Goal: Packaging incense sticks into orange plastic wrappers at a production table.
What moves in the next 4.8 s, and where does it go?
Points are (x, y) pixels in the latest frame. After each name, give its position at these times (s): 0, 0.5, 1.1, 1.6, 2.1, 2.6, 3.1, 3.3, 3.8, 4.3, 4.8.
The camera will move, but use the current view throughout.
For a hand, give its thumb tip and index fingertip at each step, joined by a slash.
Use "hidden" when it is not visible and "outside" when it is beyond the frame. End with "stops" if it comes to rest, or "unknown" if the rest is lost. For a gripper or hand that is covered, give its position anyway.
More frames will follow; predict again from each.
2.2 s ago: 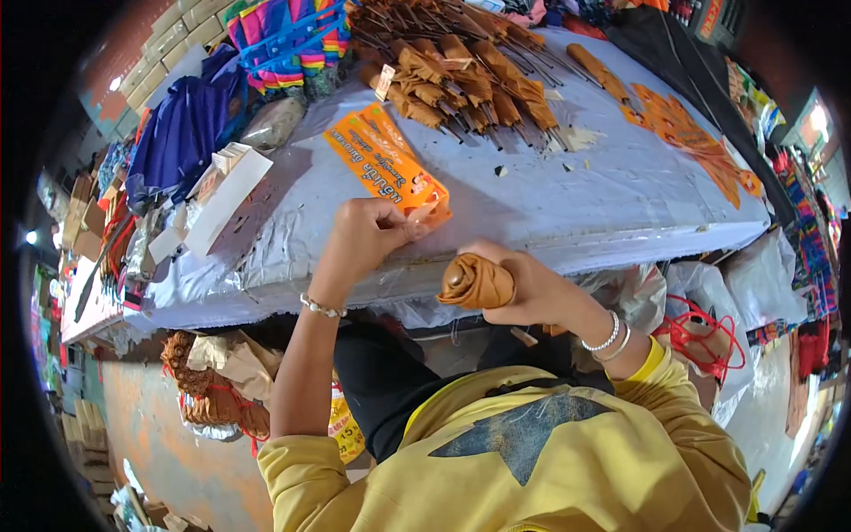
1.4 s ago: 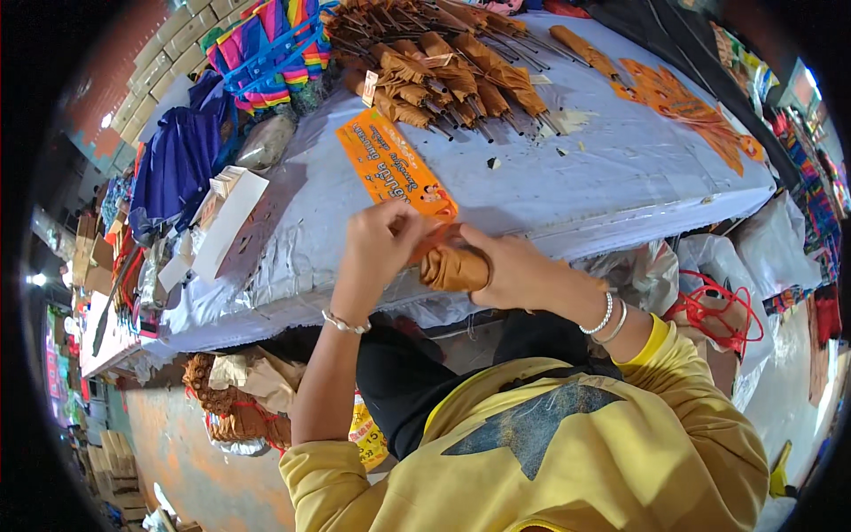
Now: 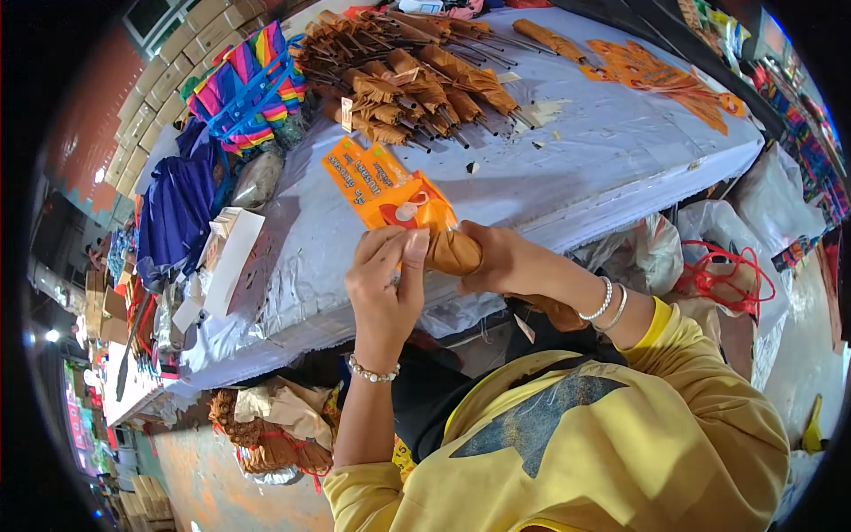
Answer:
folded brown umbrella: (479, 263) (468, 264) (485, 264) (481, 261) (450, 283) (370, 270) (399, 313) (403, 328) (398, 333) (387, 339) (370, 332)
orange printed plastic sleeve: (388, 197) (394, 204) (391, 212) (388, 226) (359, 268) (231, 309) (253, 287) (261, 298) (258, 305) (262, 313) (261, 329)
left hand: (420, 237)/(416, 231) (404, 232)/(381, 223) (417, 259)/(414, 230) (419, 262)/(415, 244) (405, 253)/(365, 220) (261, 268)/(237, 254) (298, 279)/(287, 253) (296, 294)/(287, 263) (300, 307)/(287, 279) (306, 311)/(289, 287) (305, 316)/(285, 292)
right hand: (467, 289)/(464, 250) (461, 290)/(459, 249) (463, 289)/(454, 271) (450, 279)/(441, 234) (422, 309)/(405, 209) (487, 288)/(473, 251) (496, 332)/(457, 290) (491, 344)/(406, 292) (433, 311)/(404, 296) (400, 320)/(379, 283) (399, 339)/(390, 310)

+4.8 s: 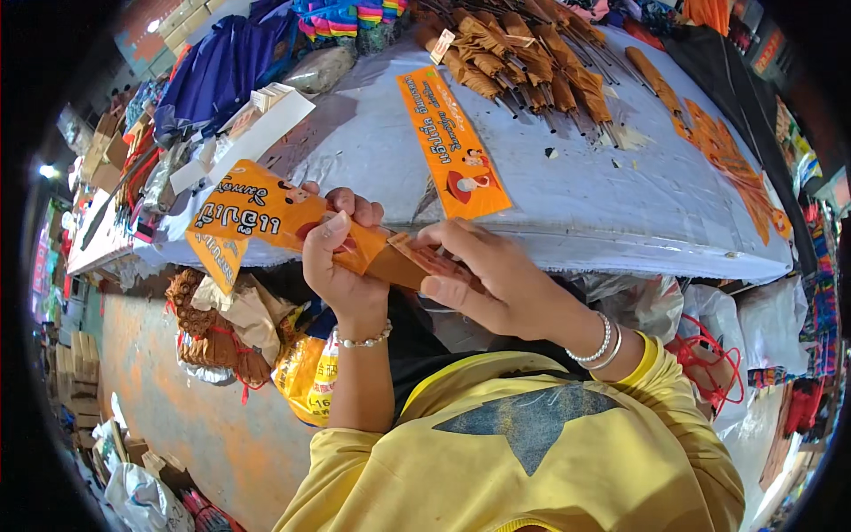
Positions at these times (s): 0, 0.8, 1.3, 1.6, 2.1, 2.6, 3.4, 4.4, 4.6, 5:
folded brown umbrella: (402, 266) (419, 288) (408, 256) (410, 245) (379, 234) (370, 187) (281, 111) (389, 12) (454, 2) outside
orange printed plastic sleeve: (277, 215) (305, 213) (273, 201) (305, 150) (322, 212) (357, 177) (268, 108) (381, 2) outside outside
left hand: (335, 220)/(321, 186) (360, 232)/(357, 192) (346, 204)/(321, 167) (408, 223)/(405, 185) (233, 166)/(261, 139) (359, 155)/(372, 148) (279, 93)/(283, 98) (434, 102)/(458, 106) (404, 144)/(413, 146) (328, 189)/(329, 186)
right hand: (430, 286)/(430, 252) (422, 297)/(428, 258) (457, 291)/(463, 225) (463, 315)/(446, 314) (491, 303)/(489, 261) (472, 257)/(493, 198) (534, 352)/(506, 330) (504, 264)/(501, 252) (564, 240)/(556, 226) (587, 35)/(579, 35)

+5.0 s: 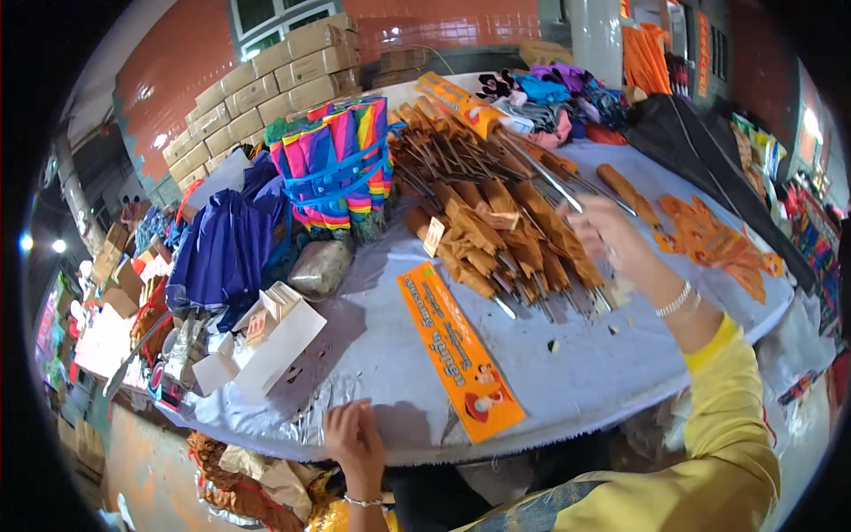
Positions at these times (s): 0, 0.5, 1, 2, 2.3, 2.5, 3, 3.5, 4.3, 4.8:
folded brown umbrella: hidden hidden hidden (528, 370) (573, 453) (627, 478) (606, 447) (635, 412) (578, 437) (549, 454)
left hand: (360, 409)/(360, 405) (361, 418)/(360, 411) (359, 416)/(359, 408) (325, 347)/(351, 311) (463, 453)/(474, 396) (660, 476)/(661, 443) (638, 412)/(647, 390) (550, 409)/(532, 367) (487, 428)/(488, 412) (486, 415)/(487, 405)
right hand: (577, 215)/(569, 214) (485, 133)/(484, 139) (495, 134)/(502, 127) (660, 423)/(646, 431) (652, 455)/(649, 419) (615, 499)/(593, 461) (569, 465)/(572, 431) (606, 450)/(613, 408) (564, 469)/(561, 431) (529, 474)/(519, 416)

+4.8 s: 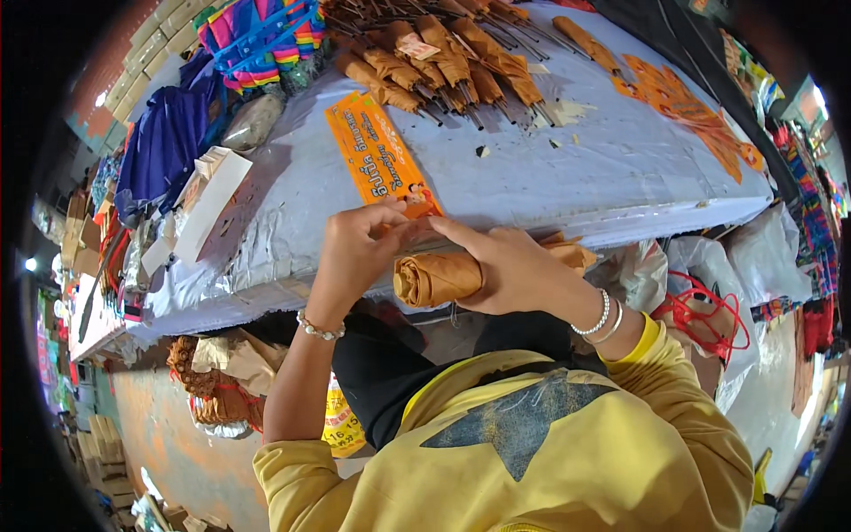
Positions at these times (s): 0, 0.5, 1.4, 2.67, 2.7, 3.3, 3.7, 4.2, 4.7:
folded brown umbrella: (479, 273) (480, 262) (476, 258) (453, 236) (454, 235) (435, 246) (395, 231) (378, 258) (392, 291)
orange printed plastic sleeve: (379, 160) (363, 166) (391, 168) (361, 175) (362, 174) (349, 215) (251, 231) (249, 218) (254, 217)
left hand: (404, 229)/(405, 219) (403, 228)/(404, 215) (414, 234)/(407, 227) (381, 229)/(385, 207) (388, 235)/(382, 211) (417, 223)/(418, 195) (272, 205)/(273, 192) (282, 218)/(288, 192) (295, 239)/(296, 206)
right hand: (458, 299)/(439, 225) (467, 292)/(452, 243) (461, 287)/(465, 255) (451, 280)/(445, 258) (451, 281)/(445, 260) (435, 282)/(445, 266) (484, 273)/(464, 189) (492, 292)/(482, 288) (428, 231)/(401, 233)

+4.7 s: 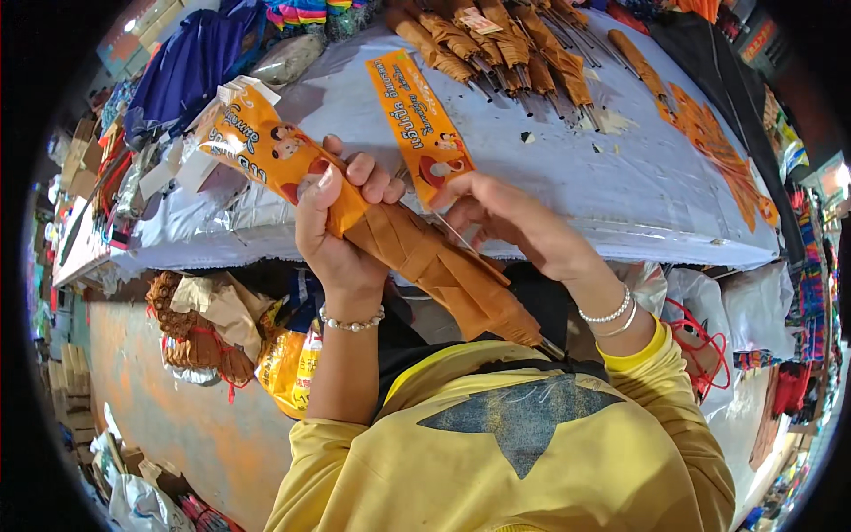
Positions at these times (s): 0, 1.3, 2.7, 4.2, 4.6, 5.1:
folded brown umbrella: (423, 255) (401, 230) (343, 232) outside outside outside
orange printed plastic sleeve: (277, 150) (247, 151) (292, 215) outside outside outside
left hand: (328, 178)/(335, 142) (348, 174)/(337, 151) (208, 179)/(228, 137) (390, 44)/(383, 36) (421, 74)/(409, 51) (294, 180)/(292, 169)
right hand: (478, 200)/(439, 198) (455, 267)/(459, 198) (484, 295)/(479, 257) (492, 280)/(498, 274) (498, 278)/(501, 272) (603, 103)/(594, 94)

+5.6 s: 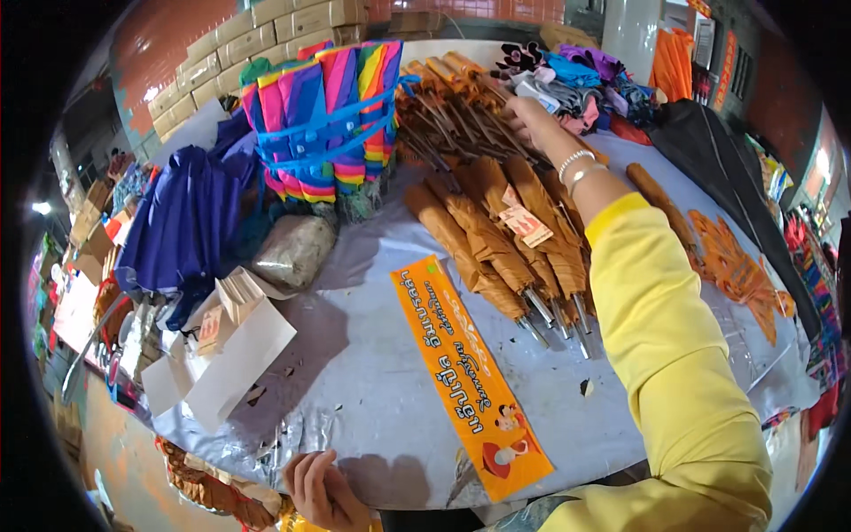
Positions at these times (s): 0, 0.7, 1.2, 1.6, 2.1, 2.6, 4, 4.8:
folded brown umbrella: (598, 242) (598, 242) (631, 265) (657, 384) outside outside (601, 480) (563, 498)
orange printed plastic sleeve: (468, 372) (468, 372) (468, 372) (468, 372) (468, 372) (468, 372) (483, 396) (478, 378)
left hand: (353, 475)/(322, 452) (320, 467)/(323, 454) (324, 453)/(324, 440) (496, 488)/(511, 449) outside outside (502, 501)/(517, 482) (508, 471)/(499, 464)
right hand: (506, 107)/(504, 110) (598, 208)/(614, 208) (669, 325)/(665, 321) (703, 465)/(709, 450) outside/(645, 481) outside/(602, 505) (591, 514)/(584, 481) (543, 519)/(548, 465)

